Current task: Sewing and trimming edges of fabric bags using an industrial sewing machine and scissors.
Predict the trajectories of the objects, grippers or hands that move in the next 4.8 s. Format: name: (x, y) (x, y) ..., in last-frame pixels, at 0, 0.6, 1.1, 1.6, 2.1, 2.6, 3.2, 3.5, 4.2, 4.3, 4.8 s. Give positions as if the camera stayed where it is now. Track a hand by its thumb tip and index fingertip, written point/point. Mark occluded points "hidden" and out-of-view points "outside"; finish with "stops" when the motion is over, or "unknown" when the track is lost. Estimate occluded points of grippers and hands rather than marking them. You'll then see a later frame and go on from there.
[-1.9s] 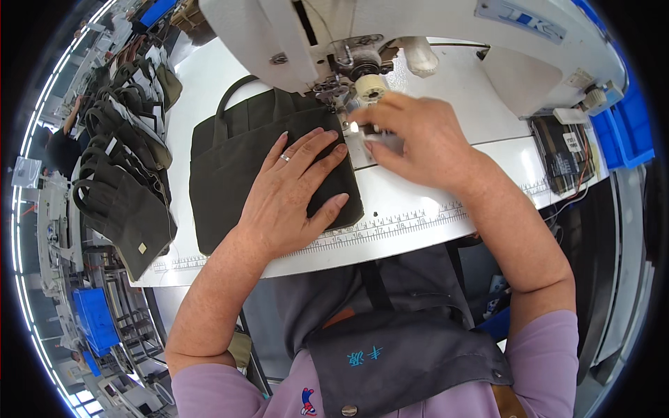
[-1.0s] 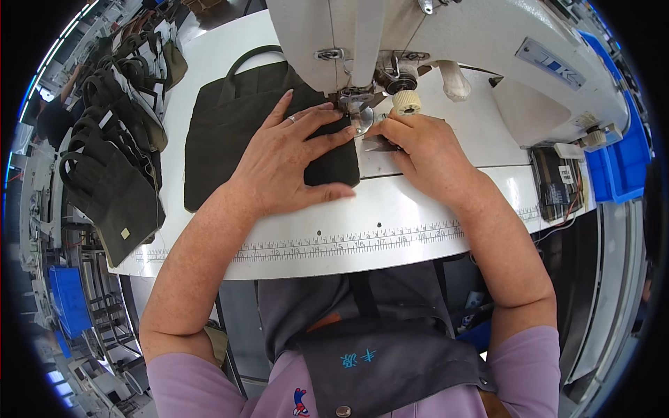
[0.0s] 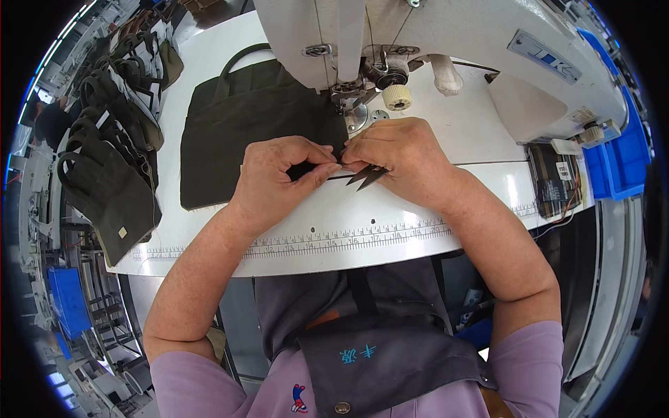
dark olive fabric tote bag: (261, 127) (261, 128) (254, 107) (253, 96) (247, 113) (254, 196) (269, 200) (274, 203) (281, 206) stops
black thread snips: (369, 175) (387, 181) (377, 154) (377, 149) (375, 150) (369, 147) (375, 142) (389, 139) (385, 278) (384, 276) (379, 279)
left hand: (330, 170)/(329, 160) (322, 190)/(335, 175) (318, 149)/(339, 140) (323, 122)/(336, 111) (324, 128)/(336, 113) (327, 162)/(339, 133) (342, 148)/(341, 118) (348, 146)/(341, 119) (331, 282)/(333, 269) (326, 281)/(327, 272) (338, 288)/(341, 278)
right hand: (358, 168)/(353, 159) (369, 177)/(358, 168) (376, 160)/(354, 136) (376, 153)/(355, 120) (375, 156)/(356, 124) (369, 152)/(351, 123) (375, 147)/(362, 121) (387, 146)/(376, 125) (352, 287)/(348, 270) (345, 287)/(342, 280) (348, 285)/(362, 297)

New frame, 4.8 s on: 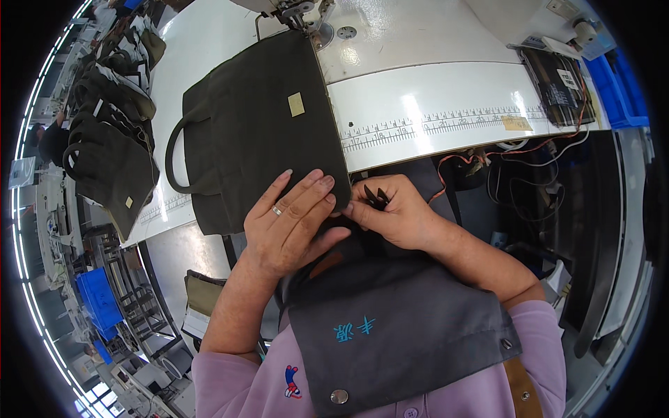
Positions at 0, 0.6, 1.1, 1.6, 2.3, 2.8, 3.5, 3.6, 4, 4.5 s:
dark olive fabric tote bag: (263, 134) (263, 134) (259, 130) (254, 114) (241, 65) (239, 59) (231, 44) (229, 43) (224, 49) (219, 58)
black thread snips: (376, 199) (377, 222) (373, 229) (369, 201) (340, 99) (354, 94) (347, 69) stops
left hand: (333, 213)/(332, 199) (316, 198)/(326, 179) (265, 200)/(276, 170) (265, 198)/(284, 159) (241, 120)/(269, 87) (282, 110)/(315, 83) (270, 70)/(308, 48) (269, 68)/(308, 45) (270, 72)/(307, 45) (268, 78)/(305, 50)
right hand: (343, 207)/(360, 221) (369, 189)/(356, 171) (361, 193)/(353, 187) (364, 172)/(356, 167) (339, 90)/(331, 82) (344, 89)/(337, 78) (348, 73)/(326, 48) (347, 74)/(327, 49) (348, 73)/(319, 44) (350, 77)/(319, 47)

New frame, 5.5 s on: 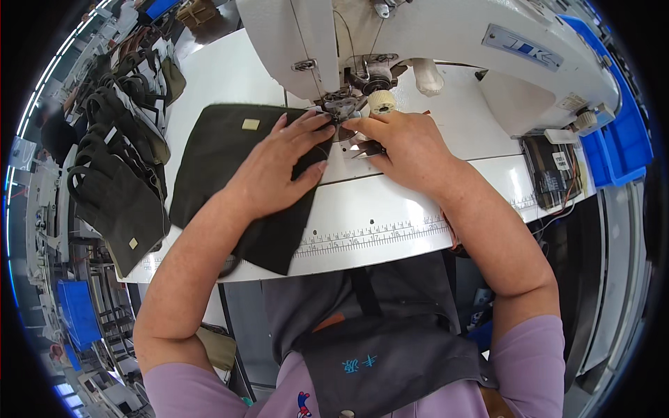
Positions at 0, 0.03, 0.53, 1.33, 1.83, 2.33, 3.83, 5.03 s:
dark olive fabric tote bag: (249, 183) (251, 189) (270, 203) (274, 197) (278, 195) (274, 192) (263, 144) (265, 133)
black thread snips: (367, 148) (367, 149) (367, 151) (363, 159) (352, 175) (355, 174) (376, 179) (359, 171)
left hand: (318, 162)/(331, 130) (321, 165)/(331, 130) (342, 166)/(334, 129) (341, 197)/(323, 189) (329, 187)/(325, 185) (332, 204)/(344, 175) (319, 139)/(327, 121) (315, 145)/(323, 130)
right hand: (369, 153)/(353, 128) (369, 153)/(352, 128) (370, 156)/(351, 130) (376, 162)/(373, 153) (367, 176)/(364, 169) (368, 176)/(370, 167) (376, 178)/(364, 166) (365, 173)/(350, 143)

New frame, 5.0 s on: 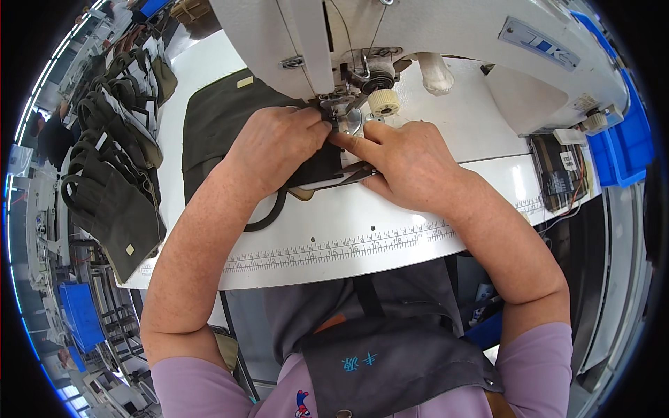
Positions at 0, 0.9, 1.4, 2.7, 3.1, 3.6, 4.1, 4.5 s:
dark olive fabric tote bag: (256, 134) (254, 135) (252, 117) (253, 205) (265, 191) (188, 307) (199, 342) hidden
black thread snips: (358, 172) (363, 172) (373, 169) (389, 139) (411, 119) (418, 111) (419, 114) (408, 134)
left hand: (310, 145)/(318, 129) (319, 154)/(322, 128) (325, 127)/(317, 116) (261, 322)/(238, 315) (235, 292)/(240, 288) (154, 368)/(160, 350) (165, 354)/(157, 355) (99, 209)/(86, 208)
right hand: (363, 174)/(347, 142) (370, 176)/(355, 145) (377, 173)/(357, 146) (389, 146)/(374, 130) (395, 120)/(388, 111) (400, 110)/(391, 101) (402, 114)/(395, 106) (398, 133)/(387, 123)

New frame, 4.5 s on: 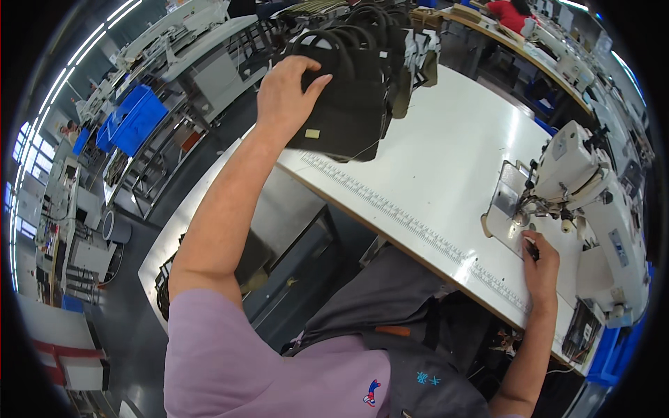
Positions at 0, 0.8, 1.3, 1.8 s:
black thread snips: (532, 249) (533, 247) (533, 246) (547, 241)
left hand: (327, 81)/(314, 65) (340, 83)/(326, 55) (341, 96)/(328, 74) (354, 82)/(327, 56)
right hand: (528, 243)/(528, 234) (529, 245)/(531, 233) (529, 248)/(530, 234) (541, 241)/(550, 231)

